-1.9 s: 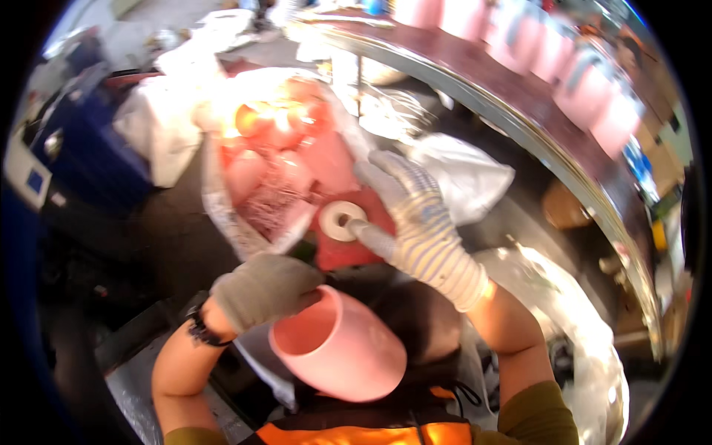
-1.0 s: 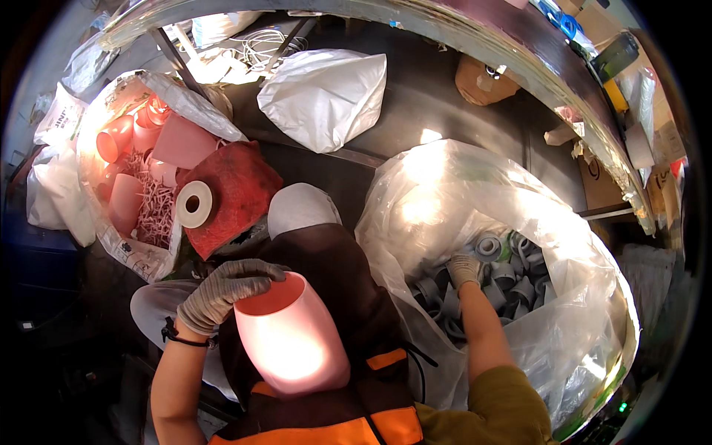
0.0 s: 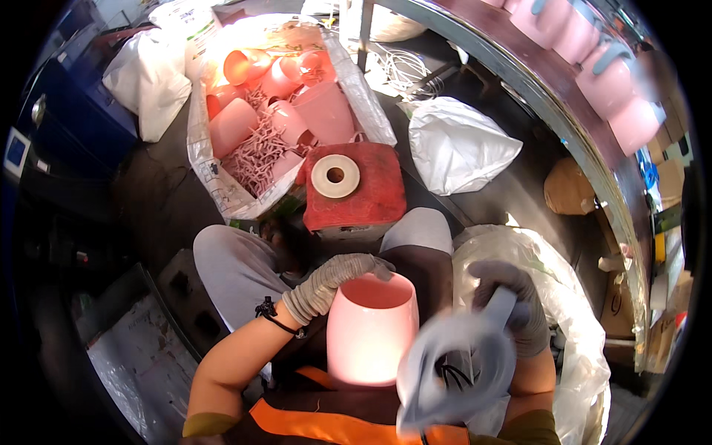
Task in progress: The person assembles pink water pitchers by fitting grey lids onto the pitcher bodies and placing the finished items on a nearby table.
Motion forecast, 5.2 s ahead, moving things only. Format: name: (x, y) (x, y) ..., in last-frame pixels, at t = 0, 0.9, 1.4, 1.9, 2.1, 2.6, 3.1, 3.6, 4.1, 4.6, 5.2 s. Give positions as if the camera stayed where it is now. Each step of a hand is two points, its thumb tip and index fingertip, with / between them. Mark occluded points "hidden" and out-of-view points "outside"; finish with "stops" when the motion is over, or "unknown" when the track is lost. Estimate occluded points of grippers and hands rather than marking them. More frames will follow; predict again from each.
pink pitcher body: (372, 330) (370, 331) (368, 331) (368, 335) (368, 337) (367, 345) (373, 339) (377, 337) (397, 331) (346, 217) (331, 172)
grey pitcher lid with handle: (458, 362) (389, 251) (388, 252) (386, 268) (385, 270) (385, 282) (391, 276) (399, 274) (416, 281) (358, 158) (342, 140)
cream round block with hole: (335, 176) (335, 176) (335, 176) (335, 176) (335, 176) (335, 176) (336, 174) (322, 316) (327, 299) (292, 145) (293, 121)
left hand: (373, 274)/(383, 281) (342, 231)/(389, 240) (339, 232)/(385, 242) (341, 247)/(386, 250) (354, 270)/(388, 259) (371, 297)/(386, 271) (343, 195)/(335, 172) (316, 319)/(331, 323) (328, 284)/(349, 289) (296, 152)/(325, 152) (291, 126)/(306, 127)
right hand: (500, 312)/(478, 255) (444, 249)/(430, 242) (441, 251)/(427, 243) (431, 268)/(423, 256) (430, 271)/(423, 256) (423, 286)/(421, 269) (421, 303)/(426, 266) (425, 313)/(435, 266) (425, 321)/(434, 266) (374, 221)/(394, 161) (365, 185)/(381, 148)

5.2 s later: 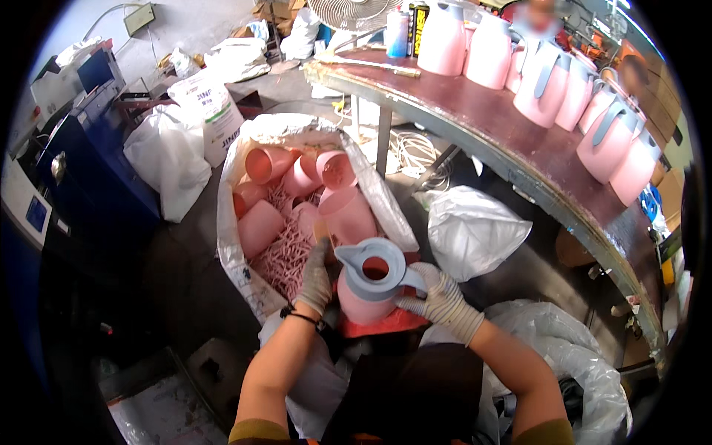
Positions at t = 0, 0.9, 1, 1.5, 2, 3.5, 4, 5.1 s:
pink pitcher body: (367, 298) (369, 298) (368, 296) (373, 304) (444, 327) (560, 97) stops
grey pitcher lid with handle: (375, 268) (385, 273) (376, 266) (398, 276) (459, 247) (590, 75) stops
cream round block with hole: (323, 236) (391, 249) (391, 220) (389, 254) (328, 225) (369, 295) (369, 293) (371, 306)
left hand: (321, 242)/(335, 240) (395, 271)/(374, 237) (400, 243)/(378, 197) (400, 278)/(378, 246) (343, 235)/(322, 223) (382, 317)/(366, 299) (388, 313)/(370, 294) (341, 294)/(331, 285)
right hand: (396, 304)/(409, 268) (403, 278)/(407, 261) (403, 279)/(407, 263) (403, 285)/(407, 265) (523, 269)/(500, 276) (550, 148)/(560, 149) (556, 158)/(561, 163) (567, 168)/(568, 155)

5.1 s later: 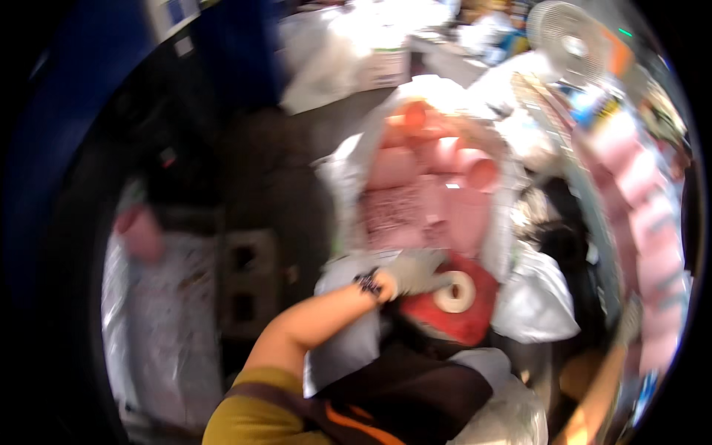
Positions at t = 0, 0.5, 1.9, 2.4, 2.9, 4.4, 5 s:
pink pitcher body: (140, 234) (203, 288) (496, 344) (524, 375) (448, 290) (492, 437) (487, 438)
grey pitcher lid with handle: hidden hidden hidden hidden hidden outside (478, 378)
pink plastic sprue: hidden hidden hidden (401, 327) (388, 380) hidden hidden
left hand: (436, 276)/(430, 263) (196, 300)/(183, 297) (459, 299)/(471, 258) (434, 260)/(446, 252) (387, 212)/(383, 208) (449, 364)/(457, 356) (478, 378)/(485, 364)
right hand: (631, 308)/(638, 299) (636, 296)/(642, 291) (456, 316)/(461, 302) (424, 331)/(431, 316) (402, 367)/(401, 347) outside (472, 412)/(499, 385)

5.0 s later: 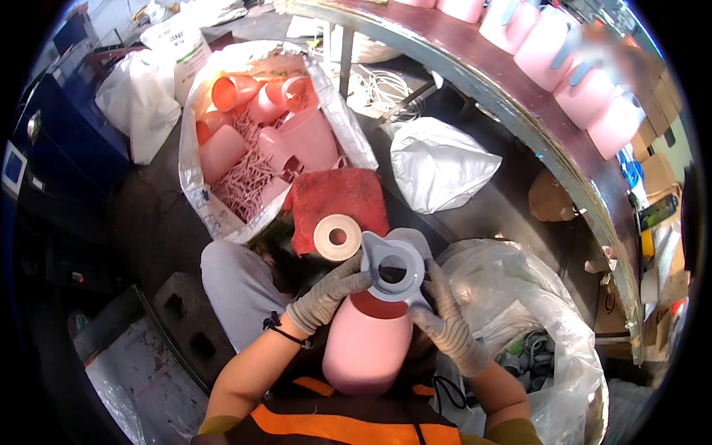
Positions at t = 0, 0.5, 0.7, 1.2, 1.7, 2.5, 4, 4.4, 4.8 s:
cream round block with hole: (337, 237) (337, 237) (337, 237) (337, 237) (337, 237) (337, 237) (330, 328) (312, 224) (314, 156)
pink pitcher body: (367, 340) (362, 337) (360, 337) (352, 337) (362, 344) (358, 352) (368, 350) (346, 279) (344, 199)
grey pitcher lid with handle: (393, 269) (423, 247) (412, 248) (417, 254) (376, 273) (374, 289) (397, 294) (406, 226) (361, 167)
left hand: (371, 271)/(387, 251) (365, 288)/(383, 279) (354, 286)/(372, 275) (337, 258)/(357, 276) (330, 252)/(375, 265) (353, 296)/(373, 277) (337, 342)/(345, 332) (323, 256)/(331, 237) (317, 162)/(319, 162)
right hand: (412, 307)/(428, 262) (461, 265)/(458, 246) (453, 267)/(443, 253) (458, 274)/(447, 265) (419, 273)/(413, 266) (408, 290)/(406, 280) (418, 337)/(429, 297) (415, 280)/(440, 224) (372, 213)/(391, 168)

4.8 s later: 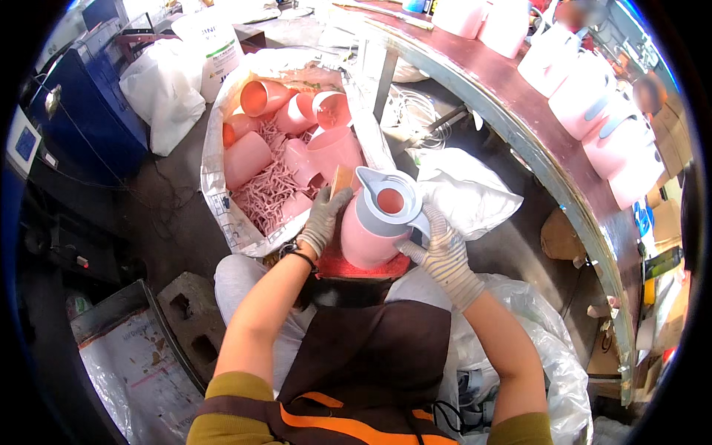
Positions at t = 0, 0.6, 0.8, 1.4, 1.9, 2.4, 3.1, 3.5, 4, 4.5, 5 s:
cream round block with hole: (342, 182) (424, 168) (407, 177) (393, 181) (342, 154) (335, 228) (331, 230) (331, 229) (336, 231) (349, 236) (347, 236)
pink pitcher body: (372, 234) (370, 250) (371, 244) (377, 246) (397, 249) (604, 142) (546, 65) stops
grey pitcher lid with handle: (389, 201) (413, 232) (410, 211) (418, 226) (418, 200) (649, 109) (574, 33) stops
left hand: (344, 189)/(344, 188) (446, 208)/(425, 155) (425, 223)/(405, 179) (425, 199)/(398, 152) (354, 175)/(339, 162) (353, 250)/(336, 229) (349, 252)/(330, 232) (350, 250)/(331, 231) (346, 256)/(339, 234) (346, 263)/(350, 237) (346, 266)/(346, 239)
right hand: (396, 248)/(419, 207) (411, 231)/(419, 213) (410, 229)/(416, 210) (415, 231)/(420, 222) (454, 246)/(454, 241) (641, 159)/(628, 162) (557, 133)/(560, 135) (556, 135)/(559, 137) (559, 134)/(562, 139) (551, 131)/(555, 133) (537, 121)/(547, 117)

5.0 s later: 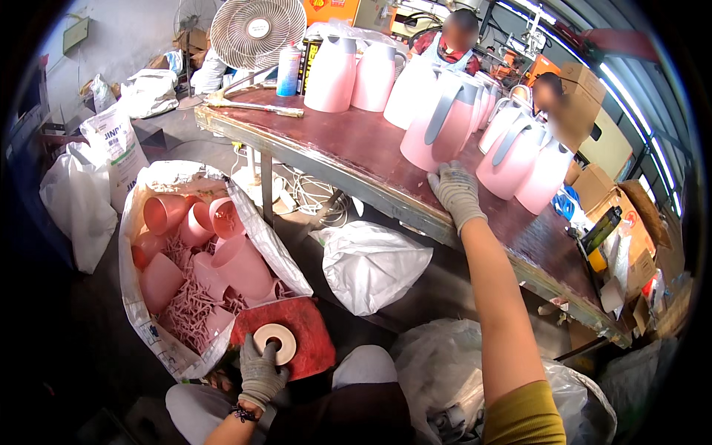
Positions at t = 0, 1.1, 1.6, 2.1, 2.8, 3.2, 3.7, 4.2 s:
pink pitcher body: hidden hidden outside outside (172, 439) (238, 442) outside outside
pink plastic sprue: hidden hidden hidden hidden hidden hidden (246, 369) outside
left hand: (282, 369)/(274, 345) (172, 364)/(155, 351) unknown
right hand: (429, 176)/(439, 166) (455, 182)/(455, 173) unknown

